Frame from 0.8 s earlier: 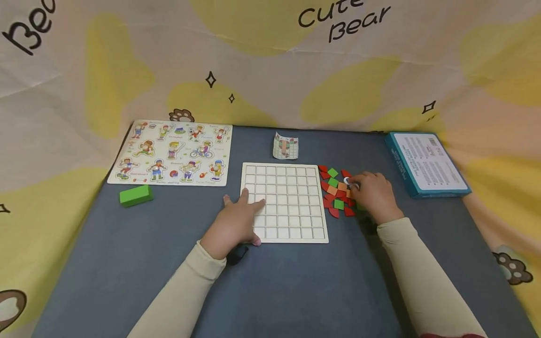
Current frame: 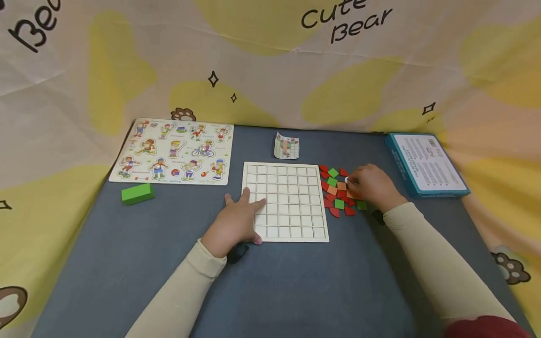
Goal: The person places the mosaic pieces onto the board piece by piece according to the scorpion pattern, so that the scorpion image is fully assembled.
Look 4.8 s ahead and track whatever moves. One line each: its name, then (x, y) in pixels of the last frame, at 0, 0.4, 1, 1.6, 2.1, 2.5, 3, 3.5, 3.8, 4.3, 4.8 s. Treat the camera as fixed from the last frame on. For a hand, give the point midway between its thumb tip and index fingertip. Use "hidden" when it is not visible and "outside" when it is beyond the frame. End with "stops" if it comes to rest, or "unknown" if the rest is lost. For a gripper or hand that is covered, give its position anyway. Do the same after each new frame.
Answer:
white eye tile: (347, 179) (318, 172) (272, 169) stops
white eye tile: hidden hidden (355, 187) (355, 187) (355, 187) (355, 187) (355, 185) (356, 183) (348, 176) (293, 169) (291, 169)
right hand: (346, 184) (315, 174) (268, 174) (272, 172) (341, 164) (360, 188) (354, 191) (355, 189) (345, 180) (291, 171) (289, 173)

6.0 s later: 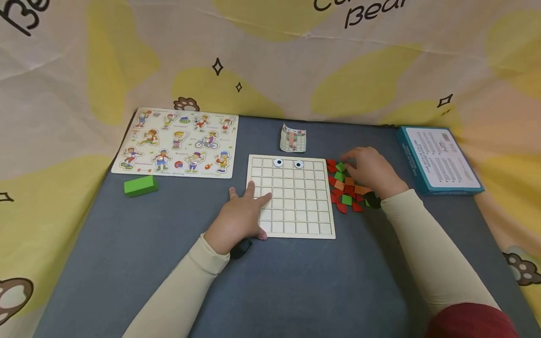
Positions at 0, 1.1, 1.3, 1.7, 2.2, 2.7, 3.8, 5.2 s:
green square tile: (341, 166) (346, 155) (346, 157) (343, 160) (299, 179) stops
green square tile: (340, 177) (340, 177) (340, 177) (340, 177) (340, 177) (340, 177) (338, 172) (277, 180)
right hand: (340, 164) (346, 159) (345, 161) (339, 162) (304, 185) (300, 187) (340, 176) (277, 185)

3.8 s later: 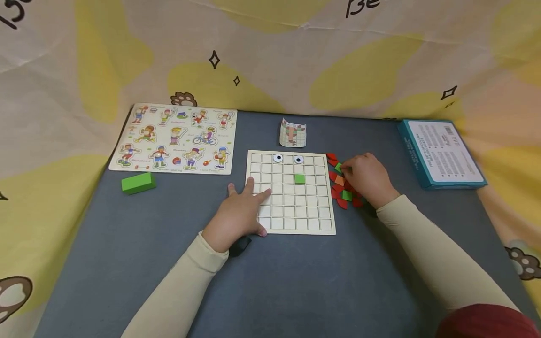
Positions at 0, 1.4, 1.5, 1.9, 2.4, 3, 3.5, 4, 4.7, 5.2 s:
green square tile: (339, 168) (277, 177) stops
orange square tile: (350, 176) (350, 176) (350, 176) (350, 176) (349, 175) (348, 173) (347, 170) (332, 164) (286, 169) (287, 169)
right hand: (340, 171) (277, 181) (278, 181) (277, 181) (303, 174) (349, 177) (346, 175) (329, 169) (284, 174) (288, 173)

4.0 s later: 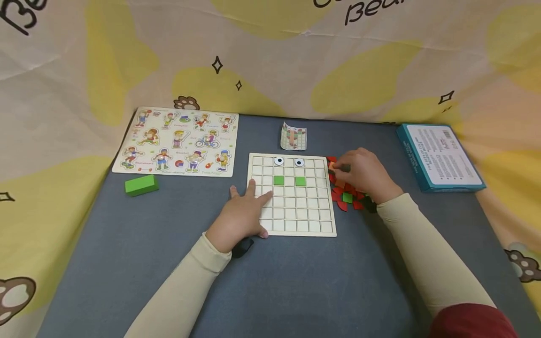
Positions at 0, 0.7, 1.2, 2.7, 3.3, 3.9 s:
orange square tile: (332, 166) (287, 171) stops
green square tile: (347, 197) hidden hidden (349, 199) (291, 189) (289, 191)
right hand: (330, 172) (285, 176) (288, 175) (348, 205) (291, 193) (288, 195)

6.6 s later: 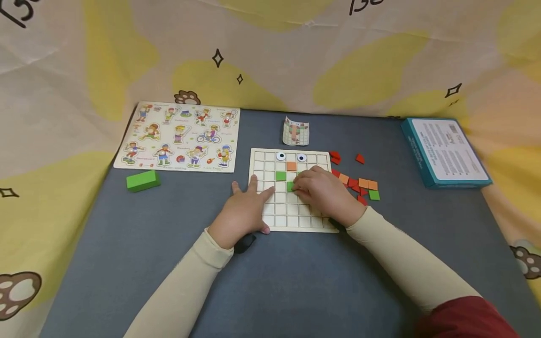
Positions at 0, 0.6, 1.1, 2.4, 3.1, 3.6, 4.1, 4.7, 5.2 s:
green square tile: (291, 187) (290, 186) (291, 186) (312, 167) stops
orange square tile: (343, 178) (343, 178) (343, 178) (343, 178) (344, 173) (334, 167) (291, 185) stops
right hand: (291, 194) (291, 192) (292, 190) (333, 166) (345, 177) (331, 174) (291, 189) (292, 189) (348, 186)

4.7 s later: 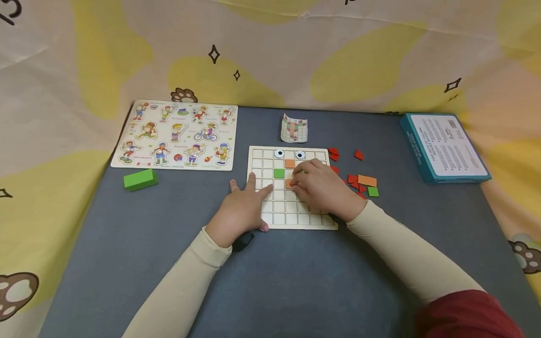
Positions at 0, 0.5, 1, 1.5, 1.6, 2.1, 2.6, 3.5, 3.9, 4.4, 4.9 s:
orange square tile: (363, 179) (362, 179) (361, 178) (360, 170) (360, 170) (361, 170) (323, 172) (289, 173) stops
right hand: (291, 187) (347, 183) (360, 185) (358, 176) (358, 176) (359, 177) (321, 176) (291, 178) (298, 175) (369, 196) (376, 202)

